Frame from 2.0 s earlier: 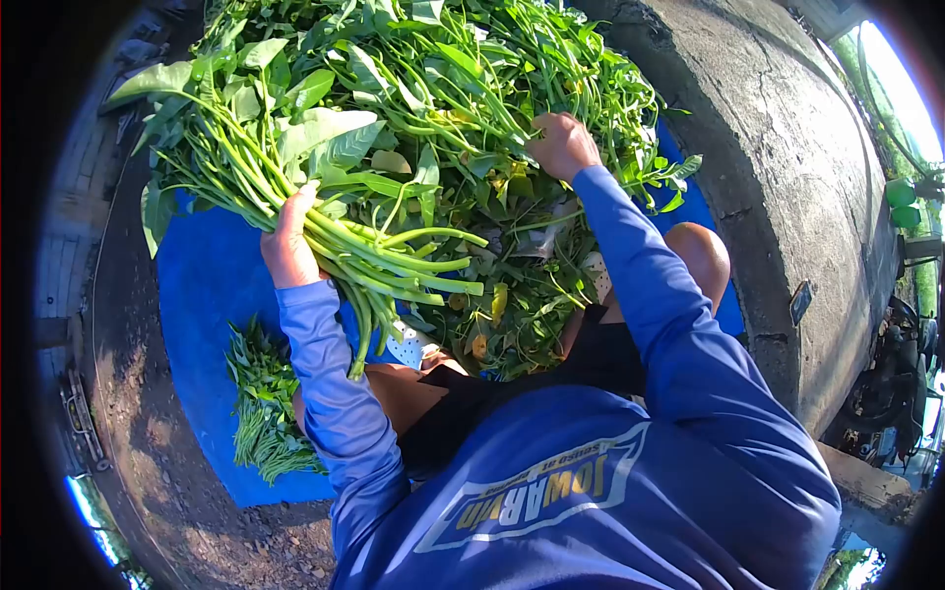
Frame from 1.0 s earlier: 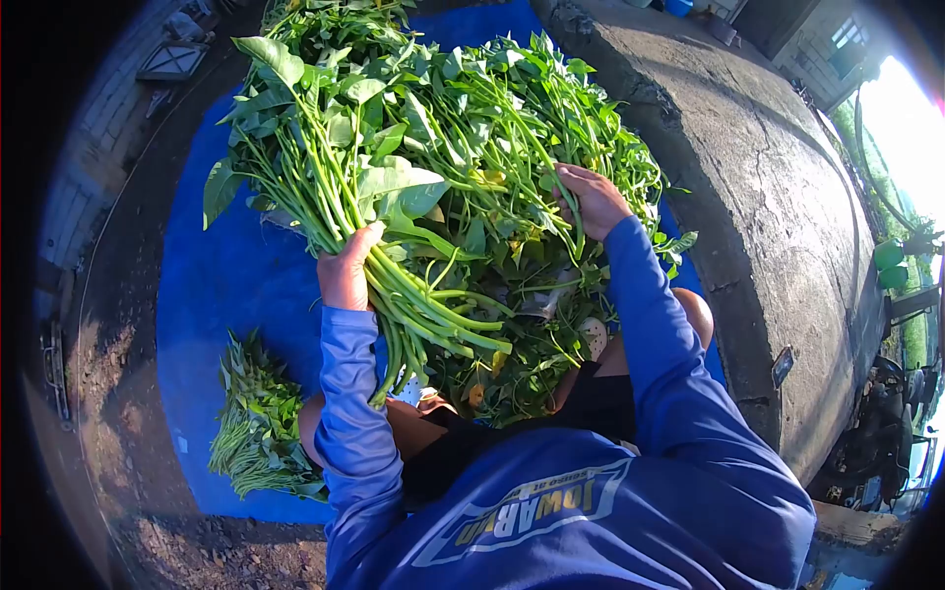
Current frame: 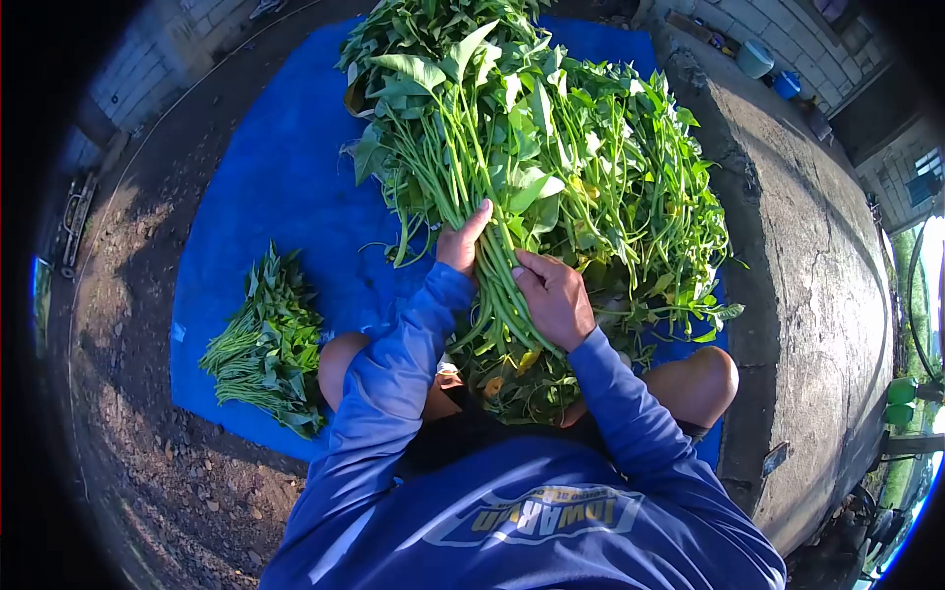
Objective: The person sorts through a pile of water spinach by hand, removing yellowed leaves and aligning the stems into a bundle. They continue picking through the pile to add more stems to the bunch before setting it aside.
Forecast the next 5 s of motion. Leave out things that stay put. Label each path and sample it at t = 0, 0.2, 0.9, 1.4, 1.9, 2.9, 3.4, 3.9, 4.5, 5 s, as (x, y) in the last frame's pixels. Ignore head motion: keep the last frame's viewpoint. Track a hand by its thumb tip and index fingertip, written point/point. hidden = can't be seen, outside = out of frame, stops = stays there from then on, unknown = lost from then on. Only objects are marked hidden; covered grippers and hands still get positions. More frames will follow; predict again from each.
bunch of water spinach: (461, 192) (463, 198) (463, 178) (464, 153) (472, 158) (473, 168) (475, 170) (475, 173) (472, 184) (470, 197)
leafy water spinach stem: hidden hidden hidden hidden (655, 129) (728, 61) (735, 57) (803, 70) (504, 198) hidden
left hand: (485, 204)/(488, 205) (498, 216)/(486, 206) (490, 213)/(487, 206) (485, 175)/(485, 175) (495, 193)/(489, 175) (497, 205)/(489, 192) (502, 209)/(490, 189) (503, 209)/(497, 200) (486, 210)/(495, 207) (499, 209)/(495, 193)
right hand: (520, 273)/(522, 253) (507, 279)/(505, 261) (579, 354)/(574, 342) (650, 231)/(643, 229) (675, 170)/(666, 167) (702, 124)/(702, 122) (709, 110)/(715, 99) (784, 108)/(791, 91) (549, 291)/(542, 261) (578, 307)/(588, 275)

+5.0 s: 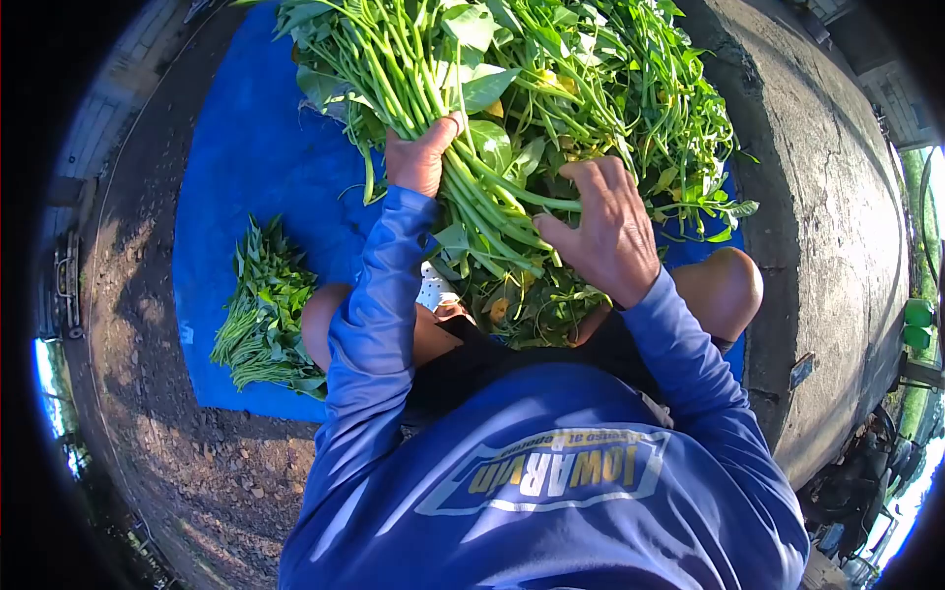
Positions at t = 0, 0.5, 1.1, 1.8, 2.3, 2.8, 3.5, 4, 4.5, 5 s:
bunch of water spinach: (416, 111) (409, 100) (396, 98) (361, 98) (397, 84) (391, 78) (416, 93) (414, 113) stops
leafy water spinach stem: hidden hidden hidden hidden (531, 20) outside (462, 17) hidden hidden hidden
left hand: (451, 116)/(446, 100) (435, 108)/(427, 91) (391, 104)/(421, 101) (382, 96)/(378, 83) (423, 105)/(416, 89) (422, 102)/(418, 95) (462, 115)/(424, 103) (449, 121)/(433, 119) (439, 134)/(446, 127) (448, 123)/(451, 109)
right hand: (563, 211)/(569, 172) (572, 278)/(549, 251) (550, 192)/(543, 179) (559, 262)/(557, 253) (564, 64)/(563, 67) (595, 30)/(586, 24) (526, 108)/(515, 72) (486, 176)/(473, 145) (516, 149)/(507, 137) (515, 197)/(513, 181)

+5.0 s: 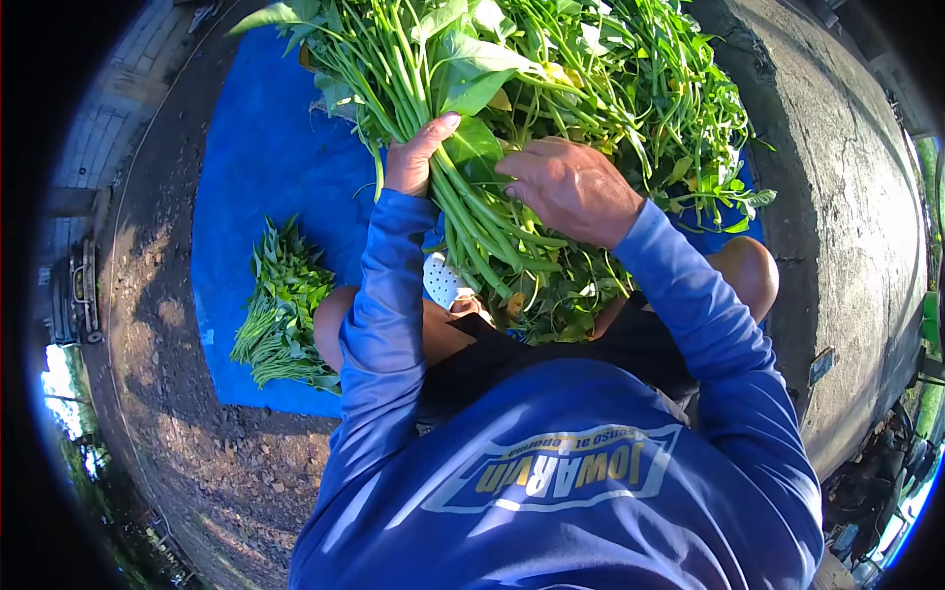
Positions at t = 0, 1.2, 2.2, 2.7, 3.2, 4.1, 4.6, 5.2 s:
bunch of water spinach: (416, 106) (334, 45) (654, 274) (586, 320) (582, 356) (597, 350) (598, 349) (605, 349)
left hand: (450, 121)/(453, 106) (368, 76)/(357, 57) (612, 248)/(660, 235) (559, 386)/(562, 318) (515, 335)/(472, 313) (539, 347)/(523, 298) (540, 362)/(559, 319) (551, 344)/(553, 322)
right hand: (520, 192)/(517, 176) (659, 297)/(658, 251) (688, 217)/(699, 227) (589, 343)/(584, 308) (590, 383)/(588, 376) (623, 369)/(634, 364) (584, 362)/(591, 330) (601, 353)/(624, 341)

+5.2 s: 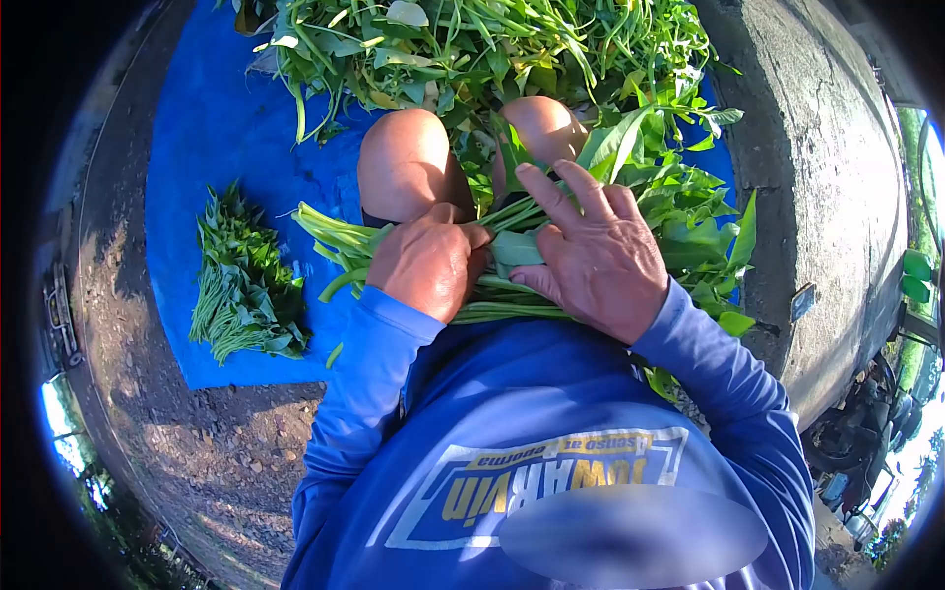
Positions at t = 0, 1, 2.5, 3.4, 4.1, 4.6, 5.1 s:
bunch of water spinach: (539, 258) (545, 250) (519, 213) (518, 209) (490, 208) (503, 209) (483, 215)
left hand: (474, 258)/(475, 233) (565, 240)/(553, 224) (519, 185)/(503, 172) (492, 225)/(503, 144) (421, 148)/(459, 141) (510, 248)/(487, 126) (467, 247)/(467, 181)
right hand: (531, 261)/(560, 246) (610, 255)/(605, 215) (547, 278)/(539, 238) (527, 232)/(501, 134) (554, 220)/(510, 155) (502, 233)/(516, 173) (512, 240)/(498, 176)

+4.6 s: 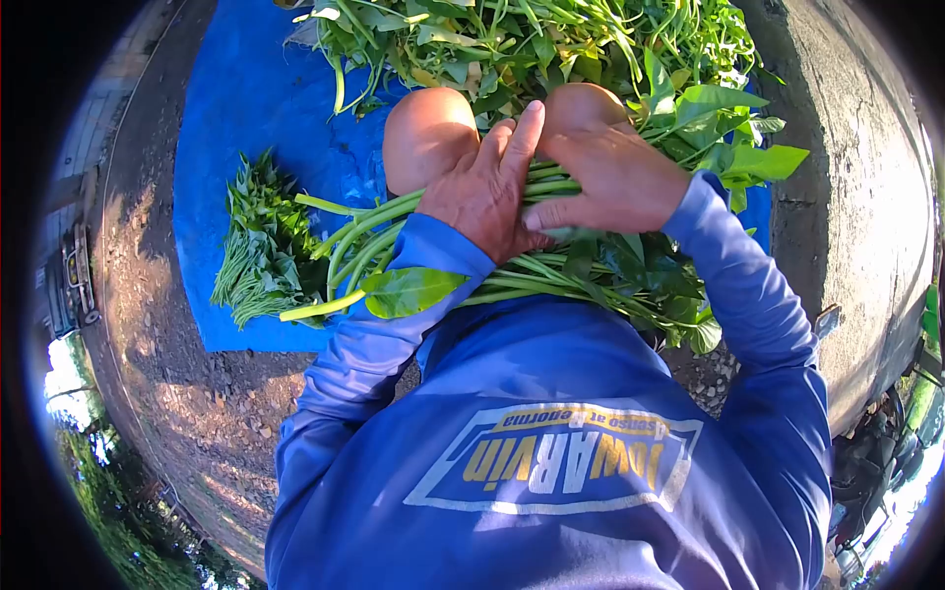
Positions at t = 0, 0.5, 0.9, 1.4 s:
bunch of water spinach: (543, 192) (522, 197) (522, 180) (529, 186)
left hand: (546, 233)/(533, 107) (503, 227)/(508, 161) (495, 202)/(506, 180) (501, 210)/(507, 185)
right hand: (541, 216)/(559, 157) (550, 225)/(540, 159) (502, 266)/(504, 258) (500, 295)/(465, 282)

